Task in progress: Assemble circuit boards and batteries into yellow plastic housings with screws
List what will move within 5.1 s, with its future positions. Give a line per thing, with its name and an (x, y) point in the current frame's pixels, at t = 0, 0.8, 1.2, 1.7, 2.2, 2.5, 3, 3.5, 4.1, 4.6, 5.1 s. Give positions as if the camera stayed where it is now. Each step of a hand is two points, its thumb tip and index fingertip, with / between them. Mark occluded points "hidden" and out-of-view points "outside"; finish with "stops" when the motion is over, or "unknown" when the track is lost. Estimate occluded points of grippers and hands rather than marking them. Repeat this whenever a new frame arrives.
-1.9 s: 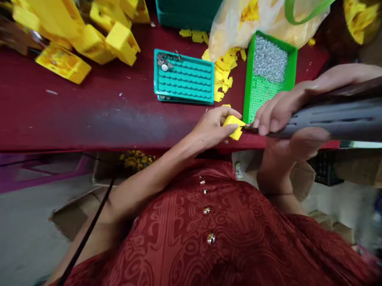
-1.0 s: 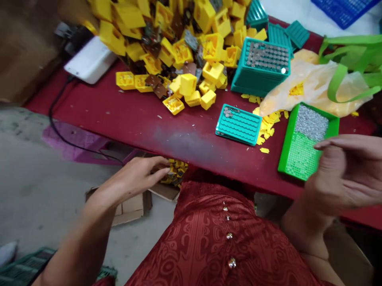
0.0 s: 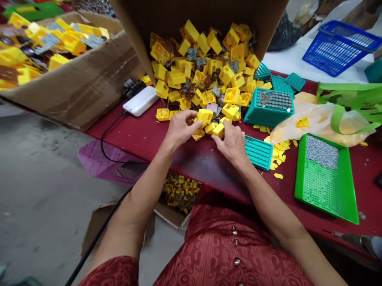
yellow plastic housing: (230, 112) (229, 98) (223, 105) (227, 119) (256, 170) (258, 182) (252, 187) (244, 180) (215, 177) (231, 176) (240, 178)
small circuit board with wired buzzer: hidden hidden hidden (212, 115) (238, 162) (242, 170) (239, 174) (244, 164) (217, 167) (242, 163) (246, 172)
left hand: (202, 122)/(201, 117) (216, 115)/(213, 95) (206, 118)/(208, 104) (192, 134)/(202, 116) (193, 133)/(197, 123) (240, 186)/(246, 195) (256, 188)/(256, 185) (246, 181)/(249, 180) (218, 177)/(217, 175) (237, 177)/(237, 164) (250, 179)/(242, 174)
right hand: (215, 136)/(220, 125) (219, 99)/(230, 98) (218, 112)/(225, 103) (218, 128)/(230, 114) (245, 178)/(252, 166) (249, 192)/(255, 179) (244, 196)/(254, 187) (241, 196)/(248, 193) (229, 180)/(233, 174) (252, 177)/(251, 173) (267, 175)/(263, 175)

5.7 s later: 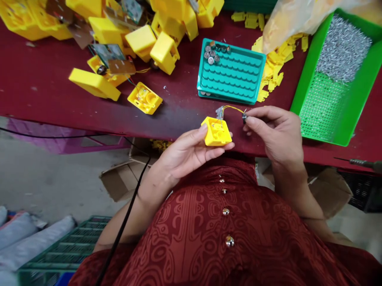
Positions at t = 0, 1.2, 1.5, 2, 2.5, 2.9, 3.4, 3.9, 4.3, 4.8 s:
yellow plastic housing: (217, 132) (217, 128) (216, 128) (211, 136) (198, 135) (199, 136) (209, 135) (206, 134) (212, 134) (211, 136)
small circuit board with wired buzzer: (220, 113) (230, 107) (227, 103) (231, 110) (202, 152) (199, 163) (210, 155) (205, 159) (210, 152) (210, 155)
left hand: (215, 121)/(223, 126) (236, 130)/(226, 116) (238, 134)/(220, 116) (234, 143)/(218, 125) (204, 150)/(209, 121) (217, 142)/(212, 126) (213, 141)/(216, 117) (213, 145)/(217, 119) (217, 142)/(220, 118) (209, 144)/(221, 115)
right hand: (242, 117)/(242, 116) (246, 129)/(244, 118) (253, 125)/(252, 116) (230, 110)/(237, 108) (211, 152)/(208, 158) (211, 166)/(207, 174) (218, 162)/(214, 166) (213, 164)/(210, 167) (218, 155)/(215, 158) (221, 160)/(216, 162)

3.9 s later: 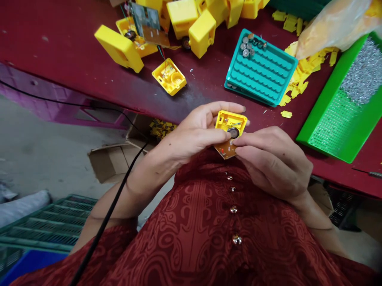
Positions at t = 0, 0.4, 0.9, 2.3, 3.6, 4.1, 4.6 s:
yellow plastic housing: (231, 126) (237, 127) (236, 128) (239, 127) (241, 123) (268, 121) (281, 132)
small circuit board with wired buzzer: (226, 149) (232, 144) (232, 146) (233, 143) (242, 124) (268, 121) (281, 132)
left hand: (238, 137)/(244, 112) (244, 134)/(246, 112) (236, 135)/(249, 109) (242, 129)/(245, 114) (257, 122)/(249, 103) (282, 121)/(276, 102) (296, 135)/(283, 116)
right hand: (235, 156)/(230, 158) (239, 147)/(237, 150) (244, 153)/(240, 154) (244, 149)/(239, 153) (251, 123)/(247, 124) unknown

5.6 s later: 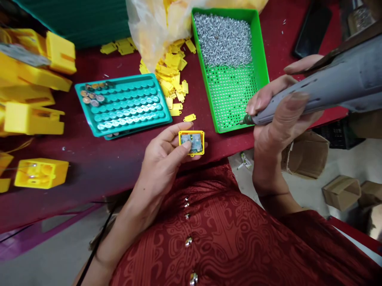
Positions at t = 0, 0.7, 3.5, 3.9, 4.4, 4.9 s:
grey electric screwdriver: (325, 89) (318, 113) (295, 144) stops
yellow plastic housing: (192, 143) (197, 147) (123, 170) (94, 167) (85, 164) (94, 162)
small circuit board with wired buzzer: (192, 143) (197, 147) (117, 168) hidden hidden hidden
left hand: (199, 141)/(191, 125) (202, 144)/(197, 129) (130, 174)/(137, 144) (69, 162)/(97, 150) (67, 163)/(89, 144) (77, 160)/(98, 144)
right hand: (292, 92)/(290, 72) (317, 131)/(297, 99) (98, 113)/(104, 101) (111, 93)/(122, 98) (88, 139)/(98, 142) (98, 148)/(85, 154)

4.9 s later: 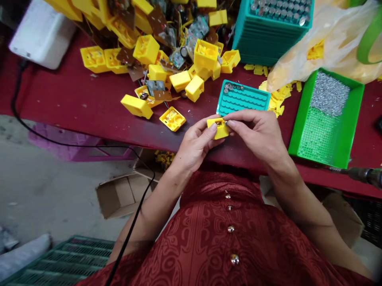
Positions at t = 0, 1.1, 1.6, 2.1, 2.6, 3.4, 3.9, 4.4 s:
yellow plastic housing: (218, 128) (206, 132) (216, 129) (221, 129) (224, 133) (235, 135) stops
small yellow battery cover: (274, 133) (274, 133) (274, 133) (274, 133) (274, 132) (274, 132) (264, 130) (256, 132)
silver button cell batteries: (226, 122) hidden (216, 126) (222, 129) (222, 129) (234, 131) stops
left hand: (222, 122)/(221, 118) (211, 126)/(210, 121) (227, 131)/(219, 118) (228, 136)/(223, 118) (228, 133)/(228, 122) (244, 136)/(241, 128) (242, 136)/(242, 127) (242, 136)/(237, 124)
right hand: (227, 121)/(216, 121) (230, 92)/(226, 93) (219, 127)/(217, 129) (225, 129)/(229, 131) (246, 117)/(252, 121) (282, 131)/(272, 130) (269, 134)/(261, 131) (258, 131)/(259, 132)

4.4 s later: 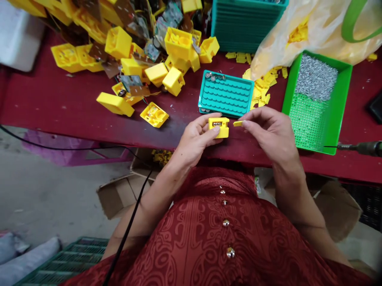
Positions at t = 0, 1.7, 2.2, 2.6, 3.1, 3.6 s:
grey electric screwdriver: (371, 149) (371, 149) (371, 149) outside outside outside
yellow plastic housing: (218, 128) (229, 140) (242, 137) (249, 140) (256, 138) (255, 137)
small yellow battery cover: (238, 123) (229, 137) (248, 134) (256, 137) (264, 135) (263, 134)
left hand: (225, 128)/(222, 116) (233, 149)/(234, 130) (253, 147)/(245, 126) (260, 148)/(250, 129) (266, 146)/(257, 127) (264, 144)/(257, 126)
right hand: (241, 122)/(243, 123) (229, 136)/(231, 134) unknown

